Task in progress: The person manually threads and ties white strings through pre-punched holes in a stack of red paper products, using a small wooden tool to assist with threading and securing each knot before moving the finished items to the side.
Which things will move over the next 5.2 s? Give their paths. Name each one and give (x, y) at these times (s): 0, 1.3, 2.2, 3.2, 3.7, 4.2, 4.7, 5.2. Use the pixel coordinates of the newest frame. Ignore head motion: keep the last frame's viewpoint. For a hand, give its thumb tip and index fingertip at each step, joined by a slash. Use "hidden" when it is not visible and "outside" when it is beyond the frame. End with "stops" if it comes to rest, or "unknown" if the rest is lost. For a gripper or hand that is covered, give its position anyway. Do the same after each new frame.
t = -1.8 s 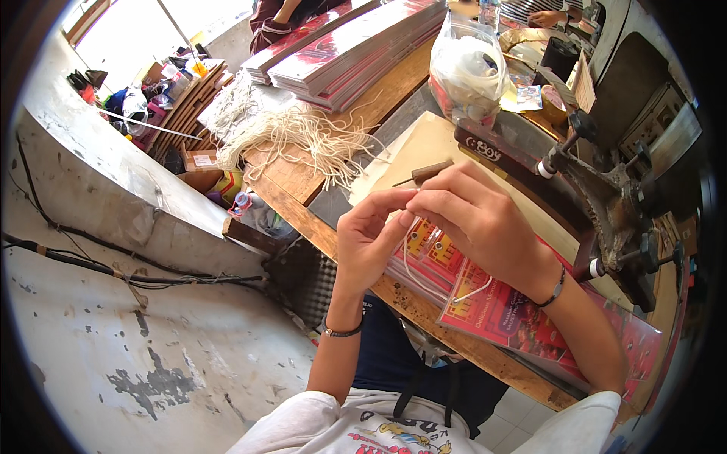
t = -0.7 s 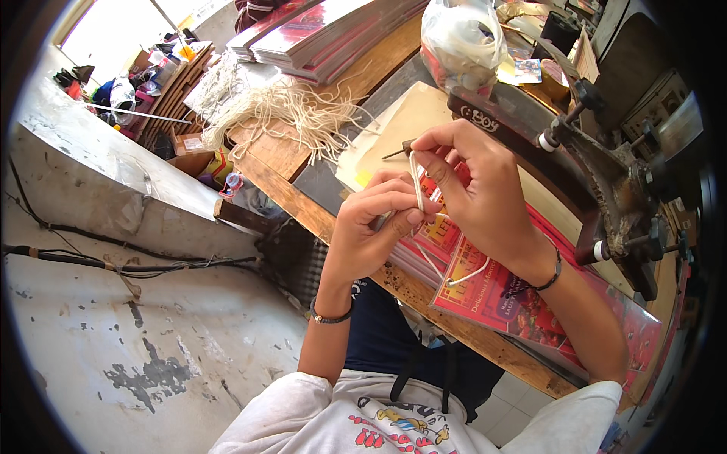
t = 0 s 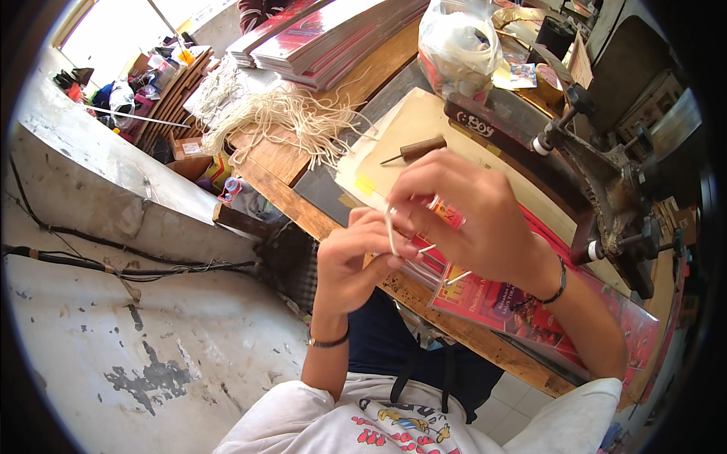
white string: (395, 247) (420, 236) (422, 235) (420, 245) (422, 241) (424, 239) (422, 242) (417, 247)
left hand: (408, 256)/(411, 252) (412, 213)/(399, 186) (405, 205)/(403, 199) (393, 216)/(400, 202) (401, 214)/(403, 203) (410, 218)/(400, 208) (402, 218)/(396, 204) (400, 209)/(400, 201)
right hand: (406, 200)/(404, 186) (427, 205)/(420, 191) (420, 216)/(421, 205) (413, 225)/(402, 208) (417, 213)/(413, 198) (421, 208)/(423, 198) (416, 212)/(422, 204) (417, 224)/(419, 214)

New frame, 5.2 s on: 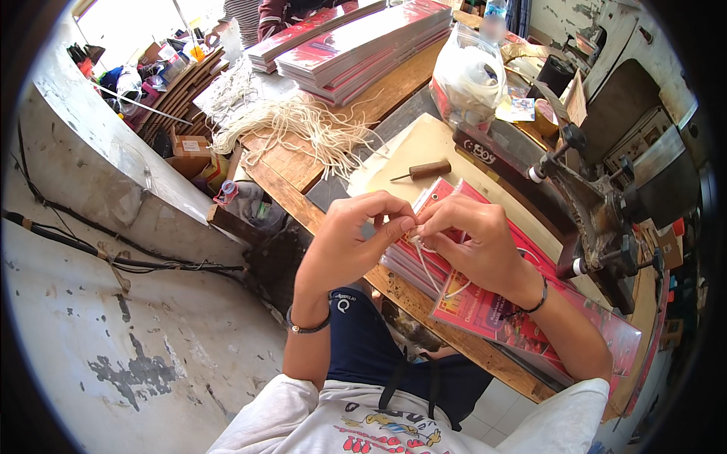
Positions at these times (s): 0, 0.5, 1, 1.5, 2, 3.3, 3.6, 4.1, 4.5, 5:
long red printed hanger strip: (528, 336) (528, 336) (528, 336) (528, 336) (552, 324) (537, 328) hidden (629, 347) (637, 342) (637, 342)
white string: (423, 259) (426, 256) (422, 251) (426, 257) (416, 238) (433, 235) hidden hidden hidden hidden
left hand: (410, 223)/(410, 217) (399, 210)/(397, 207) (377, 192)/(385, 191) (392, 200)/(410, 202) (374, 185)/(396, 198) (389, 195)/(388, 199) (395, 202)/(391, 204) (401, 206)/(396, 205) (403, 212)/(418, 193) (403, 215)/(420, 189)
right hand: (423, 238)/(427, 229) (413, 238)/(420, 216) (412, 241)/(416, 227) (412, 236)/(417, 222) (595, 392)/(631, 318) (614, 411)/(627, 411) unknown

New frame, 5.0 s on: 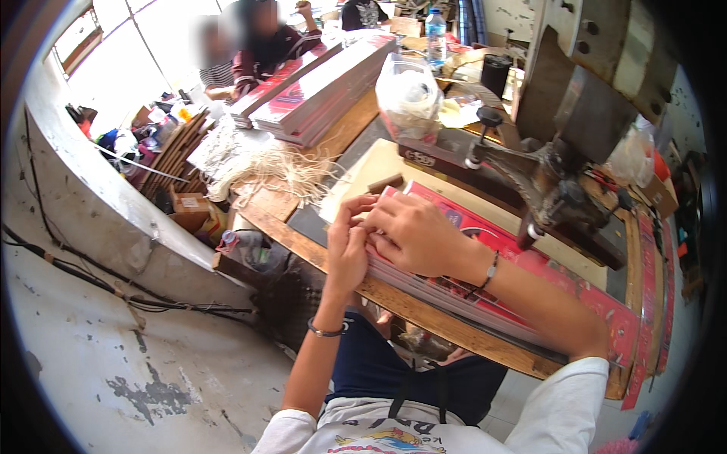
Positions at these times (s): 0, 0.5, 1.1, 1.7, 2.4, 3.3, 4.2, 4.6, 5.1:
white string: hidden hidden (362, 176) (401, 192) (389, 207) (388, 206) (384, 202) (400, 213) (407, 216)
long red printed hanger strip: (534, 278) (508, 258) (491, 261) (439, 209) (488, 247) (487, 243) (495, 245) (494, 260) (494, 265)
left hand: (363, 226)/(373, 202) (339, 179)/(337, 167) (392, 173)/(395, 164) (391, 181)/(421, 159) (408, 211)/(420, 190) (409, 211)/(412, 189) (404, 216)/(413, 190) (409, 221)/(413, 192) (411, 223)/(413, 190)
right hand: (381, 240)/(384, 229) (424, 195)/(410, 180) (411, 193)/(403, 174) (451, 148)/(442, 150) (394, 229)/(392, 221) (392, 228)/(390, 221) (394, 226)/(393, 217) (411, 236)/(425, 204) (409, 241)/(436, 196)

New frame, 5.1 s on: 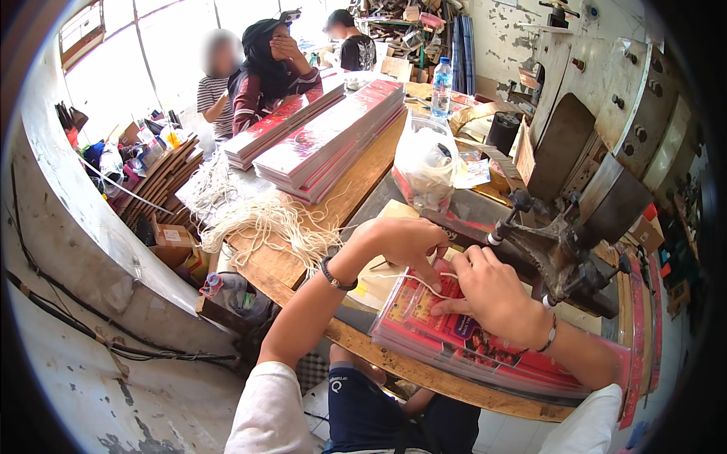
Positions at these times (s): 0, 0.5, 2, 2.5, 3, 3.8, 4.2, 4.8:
white string: (429, 286) (425, 288) (515, 395) (537, 397) (512, 381) (511, 386) (487, 384) (498, 386)
long red printed hanger strip: (517, 335) (513, 334) (528, 342) (517, 348) (501, 342) (518, 350) (540, 357) (543, 352)
left hand: (432, 292)/(431, 256) (433, 290)/(431, 252) (440, 308)/(462, 278) (432, 301)/(449, 280) (434, 281)/(434, 279) (410, 292)/(420, 279) (406, 318)/(403, 280) (416, 328)/(401, 283)
right hand: (432, 313)/(458, 266) (436, 301)/(462, 263) (557, 336)/(567, 331) (549, 349)/(549, 341) (425, 321)/(444, 275) (426, 297)/(447, 294) (426, 284)/(439, 288) (432, 286)/(443, 291)

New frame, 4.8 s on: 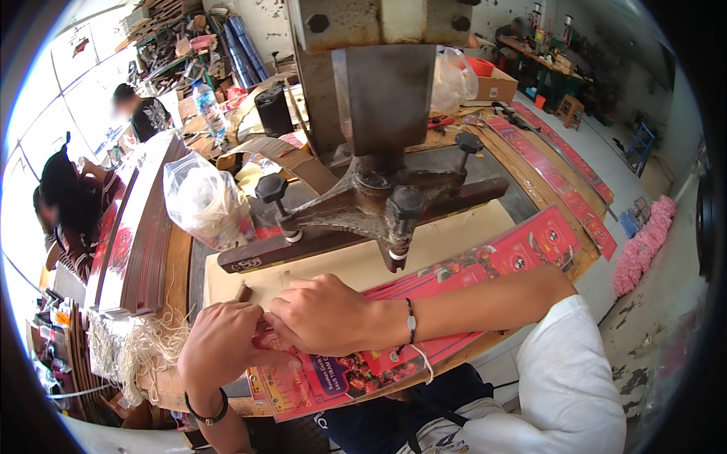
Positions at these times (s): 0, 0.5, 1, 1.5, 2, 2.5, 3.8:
white string: (423, 355) (420, 353) (403, 347) (371, 346) (365, 361) (351, 371) (347, 347)
long red printed hanger strip: (437, 301) (410, 317) (398, 331) (387, 332) (379, 341) (387, 340) (364, 344)
left hand: (294, 365)/(251, 336) (280, 346)/(281, 319) (271, 362)/(292, 314) (264, 362)/(296, 305) (260, 351)/(288, 295) (277, 350)/(292, 326) (264, 306)/(263, 296)
right hand: (273, 322)/(291, 314) (297, 297)/(277, 277) (290, 295)/(275, 293) (282, 290)/(278, 292) (276, 326)/(267, 318) (275, 326)/(263, 321) (276, 294)/(259, 288)

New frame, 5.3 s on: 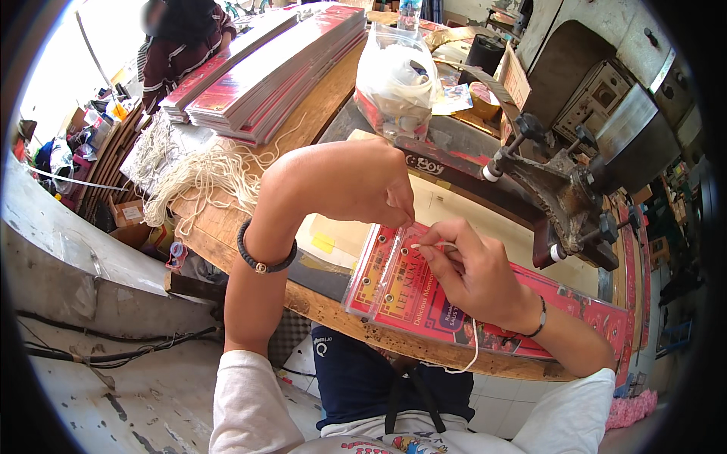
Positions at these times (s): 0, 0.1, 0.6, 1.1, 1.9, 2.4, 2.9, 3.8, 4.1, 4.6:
white string: (474, 329) (473, 330) (472, 341) (474, 338) (484, 343) (491, 341) (484, 336) (418, 248) (415, 309) (417, 277)
long red printed hanger strip: (505, 312) (506, 313) (512, 317) (506, 322) (514, 319) (519, 306) (529, 306) stops
left hand: (399, 221)/(401, 215) (402, 226)/(401, 217) (415, 229)/(385, 224) (394, 261)/(414, 224) (403, 261)/(416, 218) (412, 235)/(435, 207) (389, 235)/(428, 198) (408, 129)/(396, 141) (446, 136)/(438, 141) (439, 188)/(440, 188)
right hand: (421, 254)/(429, 236) (421, 256)/(429, 237) (416, 274)/(428, 258) (424, 264)/(430, 245) (433, 266)/(424, 246) (439, 259)/(421, 225) (425, 253)/(430, 236) (501, 290)/(470, 236) (461, 276)/(442, 240) (422, 351)/(444, 312)

